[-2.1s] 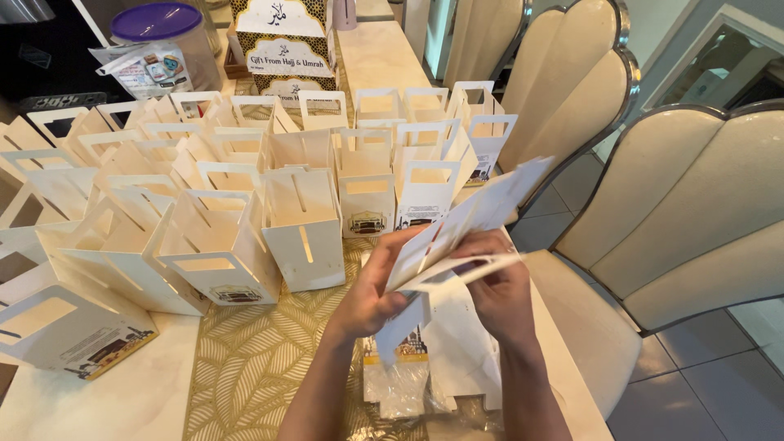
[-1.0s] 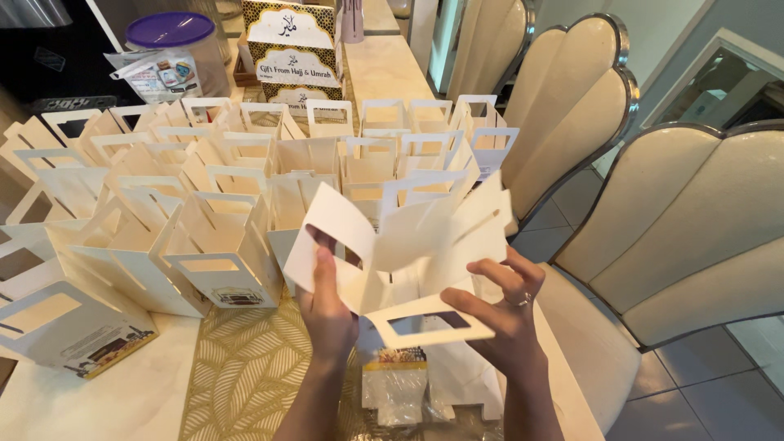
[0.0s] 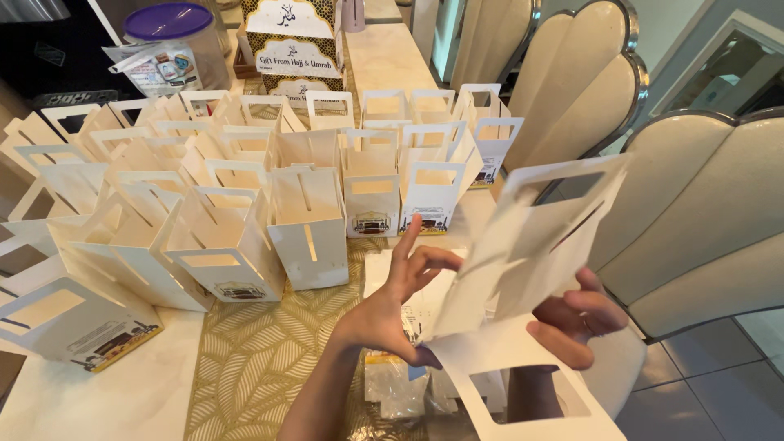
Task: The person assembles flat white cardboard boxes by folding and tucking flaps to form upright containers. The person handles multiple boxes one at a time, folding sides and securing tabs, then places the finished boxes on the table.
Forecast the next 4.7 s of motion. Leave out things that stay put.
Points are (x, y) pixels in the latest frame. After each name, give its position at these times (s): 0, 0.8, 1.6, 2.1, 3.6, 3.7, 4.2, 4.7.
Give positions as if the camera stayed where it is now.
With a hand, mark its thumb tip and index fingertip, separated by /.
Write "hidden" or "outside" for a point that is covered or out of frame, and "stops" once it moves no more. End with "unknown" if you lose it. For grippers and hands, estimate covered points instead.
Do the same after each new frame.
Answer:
white cardboard gift box: (512, 288) (403, 228) (445, 257) (457, 252) (412, 256) (414, 256) (398, 231) (443, 212)
left hand: (428, 368)/(414, 225) (365, 232)/(400, 219) (407, 240)/(400, 221) (399, 235)/(412, 228) (447, 331)/(366, 213) (460, 306)/(371, 208) (355, 228)/(373, 213) (369, 231)/(337, 205)
right hand: (520, 308)/(541, 329) (500, 330)/(468, 230) (470, 254)/(461, 232) (512, 233)/(514, 222) (433, 258)/(420, 210) (418, 255)/(411, 213) (498, 239)/(465, 212) (518, 248)/(513, 246)

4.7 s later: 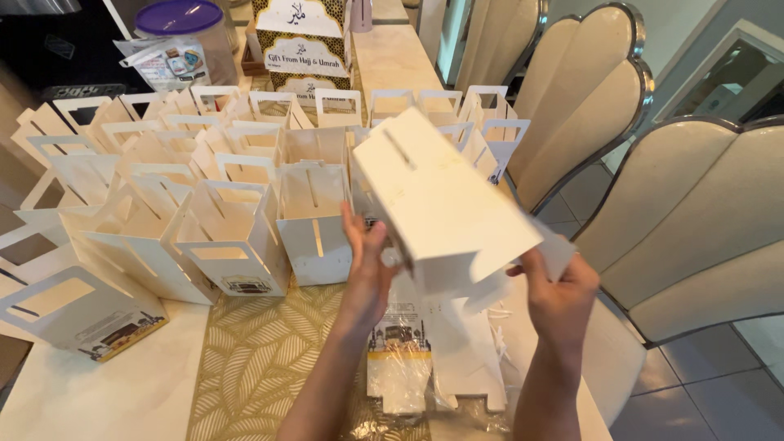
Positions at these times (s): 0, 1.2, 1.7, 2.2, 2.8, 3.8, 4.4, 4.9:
white cardboard gift box: (451, 211) (477, 292) (437, 270) (434, 291) (439, 297) (445, 256) (441, 255) (431, 251)
left hand: (378, 227)/(345, 202) (444, 353)/(397, 250) (414, 320)/(426, 277) (396, 291)/(427, 256) (408, 310)/(433, 265) (478, 306)/(430, 252) (481, 312)/(483, 272) (468, 302)/(446, 235)
right hand: (524, 248)/(519, 245) (591, 277)/(560, 258) (527, 335)/(507, 270) (494, 317)/(488, 308) (493, 347)/(493, 268) (512, 286)/(523, 262) (511, 252)/(496, 225) (504, 297)/(500, 250)

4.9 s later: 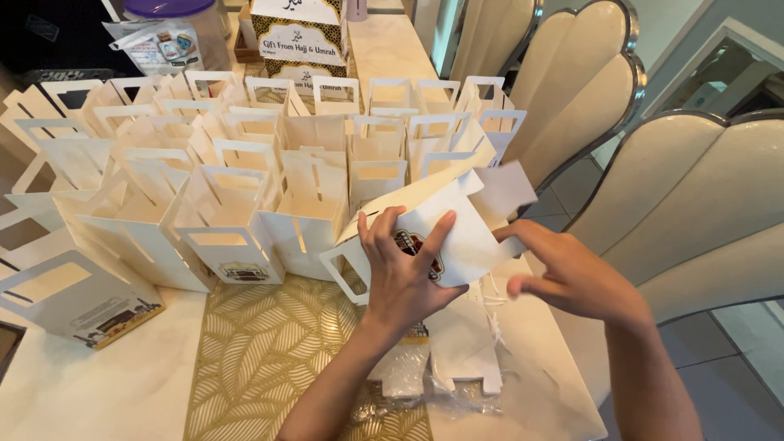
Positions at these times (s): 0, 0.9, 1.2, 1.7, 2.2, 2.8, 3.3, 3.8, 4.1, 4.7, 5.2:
white cardboard gift box: (431, 233) (452, 263) (459, 268) (445, 250) (443, 241) (441, 235) (435, 226) (453, 236) (451, 246) (471, 248) (472, 244)
left hand: (468, 284)/(448, 216) (477, 327)/(479, 257) (485, 338)/(482, 271) (468, 275)/(447, 235) (469, 272)/(436, 241) (483, 291)/(440, 250) (469, 286)/(457, 247) (463, 292)/(444, 237) (456, 291)/(432, 233) (472, 307)/(453, 241) (451, 312)/(429, 252)
right hand: (504, 278)/(500, 232) (519, 240)/(512, 232) (499, 197)/(496, 191) (458, 271)/(467, 261) (448, 255)/(454, 252) (444, 251)/(451, 241) (463, 279)/(458, 218) (517, 257)/(519, 243) (485, 242)/(502, 226) (465, 288)/(469, 283) (500, 281)/(512, 283)

